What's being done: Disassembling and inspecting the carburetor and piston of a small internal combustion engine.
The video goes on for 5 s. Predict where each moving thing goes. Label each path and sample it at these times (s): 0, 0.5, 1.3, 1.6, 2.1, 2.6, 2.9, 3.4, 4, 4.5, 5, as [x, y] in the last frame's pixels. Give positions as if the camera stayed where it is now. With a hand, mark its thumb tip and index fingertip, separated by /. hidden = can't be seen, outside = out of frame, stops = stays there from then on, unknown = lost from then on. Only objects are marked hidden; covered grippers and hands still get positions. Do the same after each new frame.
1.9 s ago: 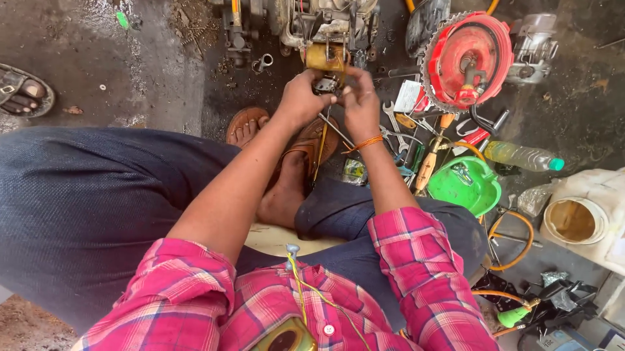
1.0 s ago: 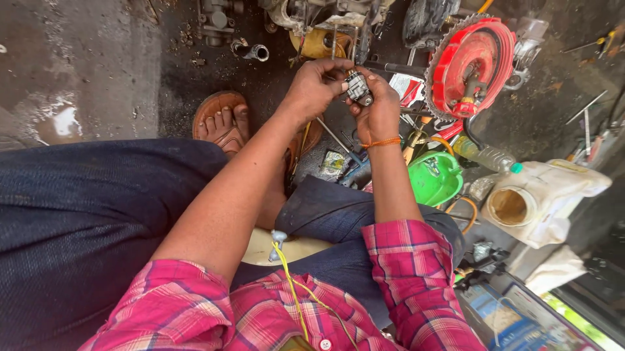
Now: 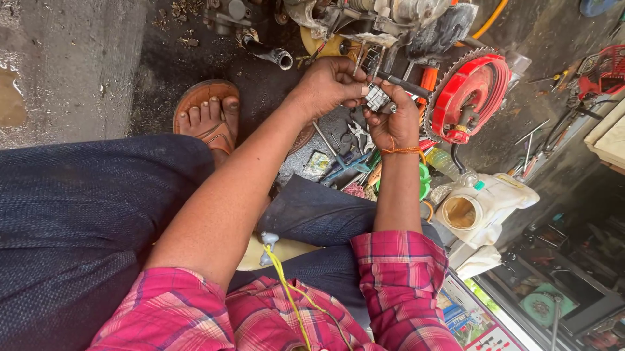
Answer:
small metal carburetor: [378, 98] [376, 99] [376, 101] [374, 100] [371, 101] [375, 102] [361, 98] [361, 94] [361, 95] [358, 94] [363, 89]
left hand: [367, 88]/[365, 79] [362, 83]/[362, 81] [368, 87]/[359, 84] [364, 87]/[359, 83] [362, 88]/[356, 84] [365, 96]/[359, 85] [355, 82]/[361, 75] [373, 74]/[361, 86] [376, 74]/[368, 82] [379, 76]/[369, 85] [365, 73]/[349, 73]
right hand: [388, 82]/[372, 80] [384, 84]/[370, 81] [383, 85]/[369, 83] [383, 84]/[372, 83] [382, 85]/[368, 82] [385, 87]/[372, 83] [378, 95]/[372, 85] [371, 99]/[375, 79] [374, 100]/[376, 77] [377, 99]/[374, 84] [377, 90]/[379, 85]

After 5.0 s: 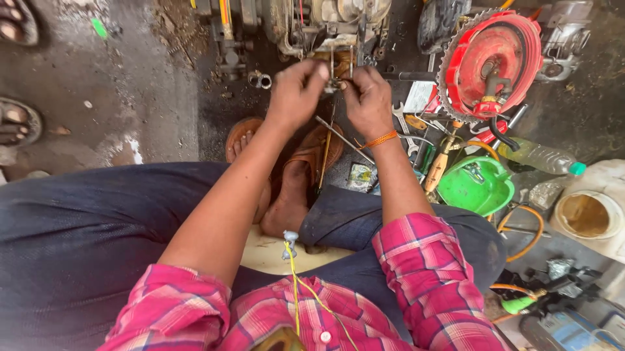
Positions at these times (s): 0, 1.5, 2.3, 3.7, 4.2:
small metal carburetor: [333, 86] [322, 91] [330, 241] [391, 312] [330, 328]
left hand: [326, 71]/[318, 77] [342, 99]/[333, 90] [365, 258]/[354, 214] [396, 323]/[414, 303] [313, 298]/[319, 289]
right hand: [346, 82]/[346, 77] [389, 65]/[404, 26] [400, 182]/[403, 160] [405, 274]/[410, 267] [327, 349]/[332, 309]

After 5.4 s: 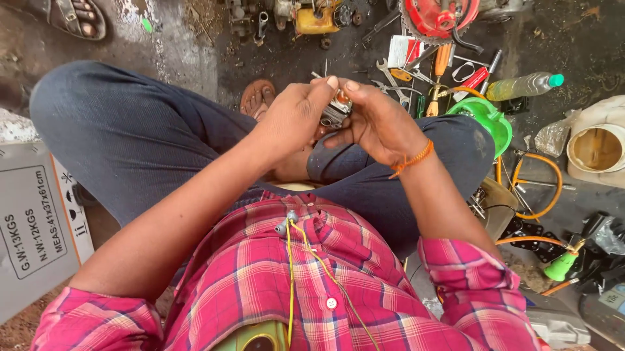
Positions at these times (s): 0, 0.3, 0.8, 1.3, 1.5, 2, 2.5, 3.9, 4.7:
small metal carburetor: [336, 110] [333, 105] [332, 102] [329, 98] [328, 100] [327, 100] [331, 91] [302, 102] [299, 105]
left hand: [332, 78]/[336, 110] [330, 72]/[338, 108] [327, 71]/[335, 102] [329, 63]/[328, 106] [329, 65]/[340, 92] [324, 65]/[333, 96] [327, 56]/[332, 91] [297, 73]/[309, 118] [294, 75]/[307, 122]
right hand: [352, 83]/[319, 85] [343, 76]/[315, 82] [345, 74]/[323, 89] [340, 65]/[310, 93] [337, 69]/[312, 96] [333, 68]/[312, 93] [337, 63]/[316, 73] [299, 76]/[290, 96] [297, 79]/[287, 101]

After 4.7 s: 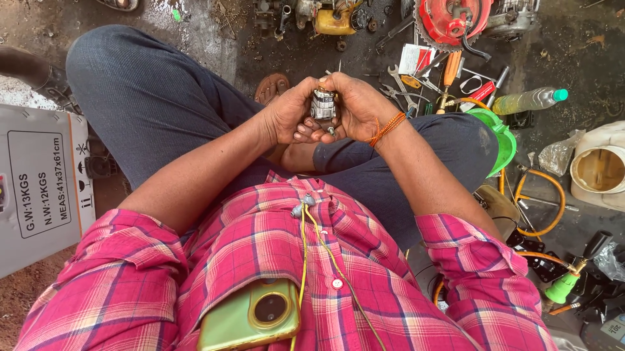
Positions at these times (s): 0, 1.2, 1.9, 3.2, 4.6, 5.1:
small metal carburetor: [323, 105] [362, 88] [413, 88] [461, 69] [399, 149] [386, 159]
small carburetor throttle valve piece: hidden [376, 34] [427, 36] outside outside outside
left hand: [321, 77]/[329, 123] [360, 127]/[358, 41] [376, 124]/[381, 34] [419, 108]/outside [415, 132]/[411, 1] [401, 145]/[377, 17]
right hand: [325, 80]/[312, 100] [369, 129]/[383, 49] [408, 154]/[463, 46] [416, 130]/[533, 39] [351, 177]/[478, 84] [337, 191]/[450, 121]

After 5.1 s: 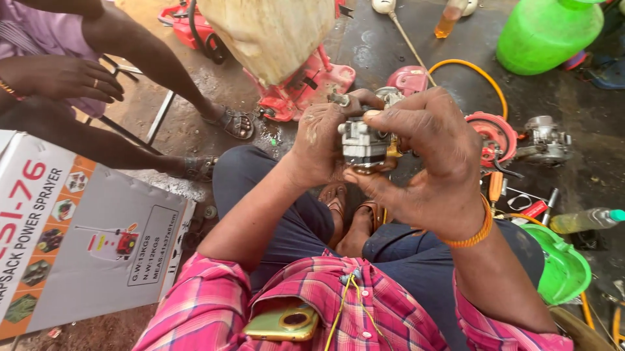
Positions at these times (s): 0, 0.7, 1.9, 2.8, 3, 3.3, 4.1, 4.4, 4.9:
small metal carburetor: [364, 143] [386, 137] [420, 150] [431, 157] [431, 158] [426, 152] [409, 154] [405, 149] [350, 161]
small carburetor throttle valve piece: [339, 98] [378, 113] [423, 118] [442, 123] [443, 124] [435, 121] [417, 131] hidden hidden
left hand: [390, 167]/[367, 107] [392, 163]/[371, 126] [405, 170]/[391, 135] [408, 168]/[404, 145] [409, 168]/[405, 147] [403, 167]/[401, 139] [397, 172]/[393, 133] [394, 172]/[396, 124] [369, 165]/[362, 150]
right hand: [350, 170]/[373, 118] [377, 160]/[398, 123] [429, 169]/[419, 127] [434, 170]/[410, 144] [433, 172]/[411, 144] [436, 171]/[426, 134] [446, 154]/[420, 138] [420, 152]/[416, 135] [420, 183]/[426, 169]

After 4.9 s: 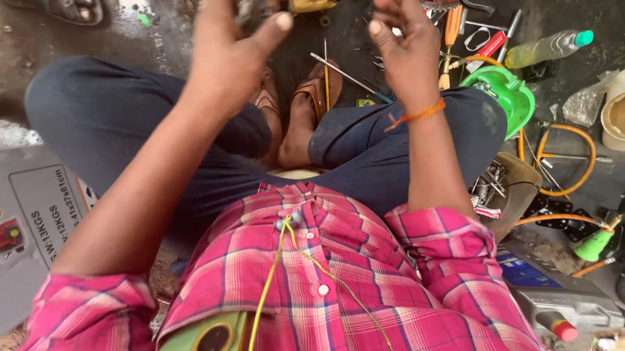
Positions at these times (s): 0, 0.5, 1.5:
small metal carburetor: [252, 12] [258, 32] outside
left hand: [285, 12]/outside outside/[261, 8] outside
right hand: [367, 25]/outside [332, 120]/[335, 120] outside

